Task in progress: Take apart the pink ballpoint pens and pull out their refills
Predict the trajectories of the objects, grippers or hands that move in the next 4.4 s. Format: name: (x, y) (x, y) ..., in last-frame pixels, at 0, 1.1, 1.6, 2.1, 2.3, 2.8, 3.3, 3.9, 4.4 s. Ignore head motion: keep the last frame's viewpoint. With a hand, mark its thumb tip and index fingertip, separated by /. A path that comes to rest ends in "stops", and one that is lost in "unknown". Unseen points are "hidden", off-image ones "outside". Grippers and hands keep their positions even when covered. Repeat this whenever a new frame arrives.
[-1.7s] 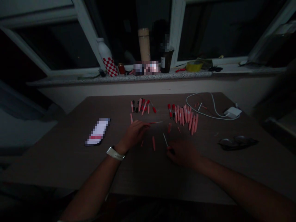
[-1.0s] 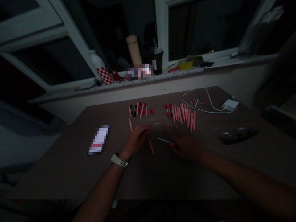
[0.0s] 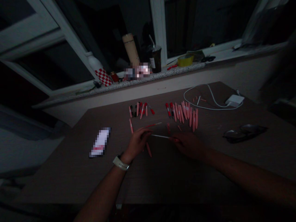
pink pen body with white refill: (167, 138) (169, 136) (170, 138) (166, 131) (168, 133) (169, 135) (169, 142) (174, 133) (178, 128)
left hand: (150, 133)/(153, 132) (149, 132)/(152, 131) (152, 136)/(155, 135) (148, 131)/(150, 131) (149, 132)/(151, 132) (150, 133)/(153, 133) (159, 141)/(163, 139) (163, 131)/(160, 120) (167, 128)/(167, 125)
right hand: (174, 140)/(173, 143) (174, 139)/(173, 141) (173, 140)/(171, 142) (170, 137)/(170, 132) (172, 135)/(169, 134) (171, 137)/(168, 134) (169, 144)/(164, 140) (172, 136)/(169, 137) (176, 130)/(176, 137)

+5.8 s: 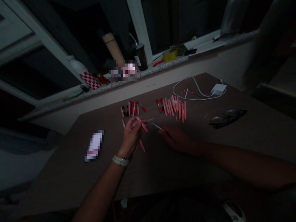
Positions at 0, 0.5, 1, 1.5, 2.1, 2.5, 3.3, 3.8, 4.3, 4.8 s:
pink pen body with white refill: (161, 129) (160, 133) (161, 134) (160, 131) (161, 131) (160, 131) (161, 131) (159, 134) (159, 135) (159, 133)
short pink pen barrel: (143, 125) (139, 127) (140, 127) (141, 133) (140, 130) stops
left hand: (142, 121)/(140, 119) (137, 122)/(135, 124) (139, 125)/(137, 125) (144, 127)/(140, 123) (145, 139)/(145, 139) (143, 141)/(144, 141) (145, 137)/(147, 138) (144, 132)/(146, 129) (147, 135)/(149, 133) (143, 144)/(143, 141)
right hand: (160, 132)/(162, 137) (158, 137)/(162, 141) (159, 136)/(162, 140) (158, 135)/(163, 139) (159, 134)/(163, 139) (159, 134)/(163, 140) (159, 135)/(163, 140) (159, 137)/(155, 137) (158, 139)/(155, 139) (159, 136)/(158, 138)

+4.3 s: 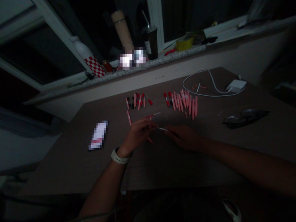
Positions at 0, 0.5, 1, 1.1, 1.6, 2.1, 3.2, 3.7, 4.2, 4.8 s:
pink pen body with white refill: (167, 130) (168, 127) (168, 128) (167, 128) (168, 128) (168, 129) (169, 133) (169, 133) (168, 136) (167, 136)
long pink pen barrel: (150, 140) (148, 138) (146, 124) (150, 120) (150, 119) (157, 124) (160, 130) (159, 129) (158, 133) (158, 133)
left hand: (156, 129)/(158, 127) (149, 137)/(150, 134) (150, 122)/(153, 116) (151, 121)/(154, 115) (149, 118)/(149, 118) (157, 125)/(154, 123) (162, 130)/(162, 129) (162, 130)/(162, 131) (164, 133)/(160, 136) (162, 131)/(159, 135)

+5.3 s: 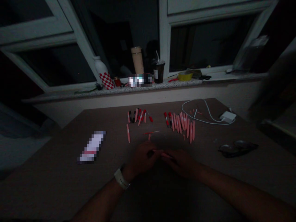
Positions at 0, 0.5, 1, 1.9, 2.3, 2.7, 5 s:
pink pen body with white refill: (166, 155) (166, 154) (164, 155) (165, 154) (169, 144) (170, 143) (162, 131)
long pink pen barrel: (158, 152) (157, 151) (157, 151) (158, 151) (156, 142) (157, 143) (151, 136)
left hand: (161, 150)/(157, 155) (161, 150)/(159, 154) (161, 149)/(155, 155) (159, 149)/(160, 153) (151, 140)/(153, 139) (153, 143)/(155, 143) (148, 138)/(150, 140)
right hand: (163, 159)/(161, 158) (162, 156)/(165, 162) (162, 158)/(162, 162) (161, 156)/(162, 160) (167, 144)/(166, 145) (167, 142)/(168, 145) unknown

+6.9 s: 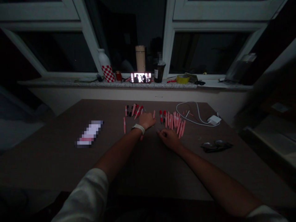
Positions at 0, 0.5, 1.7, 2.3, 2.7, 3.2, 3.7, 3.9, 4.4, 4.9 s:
pink pen body with white refill: (154, 114) (153, 116) (153, 116) (145, 111) stops
long pink pen barrel: (154, 118) (153, 122) (153, 122) (143, 116) stops
red capped pen with clear barrel: (161, 117) (161, 117) (161, 117) (161, 117) (161, 117) (161, 117) (162, 114) (159, 115) (149, 135) (150, 138)
left hand: (155, 118)/(151, 119) (135, 123)/(132, 127) (153, 123)/(148, 124) (145, 117)/(144, 110) (144, 134)/(138, 136) (158, 122)/(152, 123) (164, 119)/(159, 121) (160, 117)/(153, 120) (143, 138)/(143, 134) (143, 138)/(142, 140)
right hand: (158, 132)/(163, 139) (158, 133)/(161, 138) (158, 135)/(158, 137) (158, 134)/(158, 137) (158, 134)/(158, 137) (158, 135)/(157, 137) (158, 134)/(158, 136) (158, 134)/(158, 136) (155, 133)/(156, 137) (153, 135)/(154, 140)

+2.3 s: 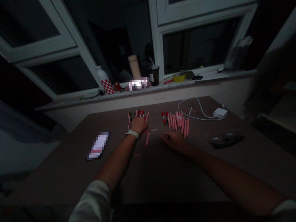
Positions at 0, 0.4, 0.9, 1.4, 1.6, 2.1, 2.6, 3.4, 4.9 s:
red capped pen with clear barrel: (164, 118) (164, 118) (164, 118) (165, 116) (161, 117) (153, 139) (155, 142) (152, 142) (154, 133)
left hand: (148, 121)/(146, 115) (149, 139)/(144, 141) (161, 125)/(156, 127) (167, 120)/(162, 123) (162, 119)/(157, 123) (148, 142)/(148, 139) (148, 143)/(148, 145) (143, 140)/(145, 147) (144, 133)/(145, 134)
right hand: (162, 137)/(163, 140) (162, 137)/(163, 139) (163, 137)/(163, 139) (163, 136)/(163, 138) (162, 136)/(163, 139) (159, 136)/(160, 140) (157, 139)/(159, 143) (154, 140)/(153, 143) (156, 131)/(158, 133)

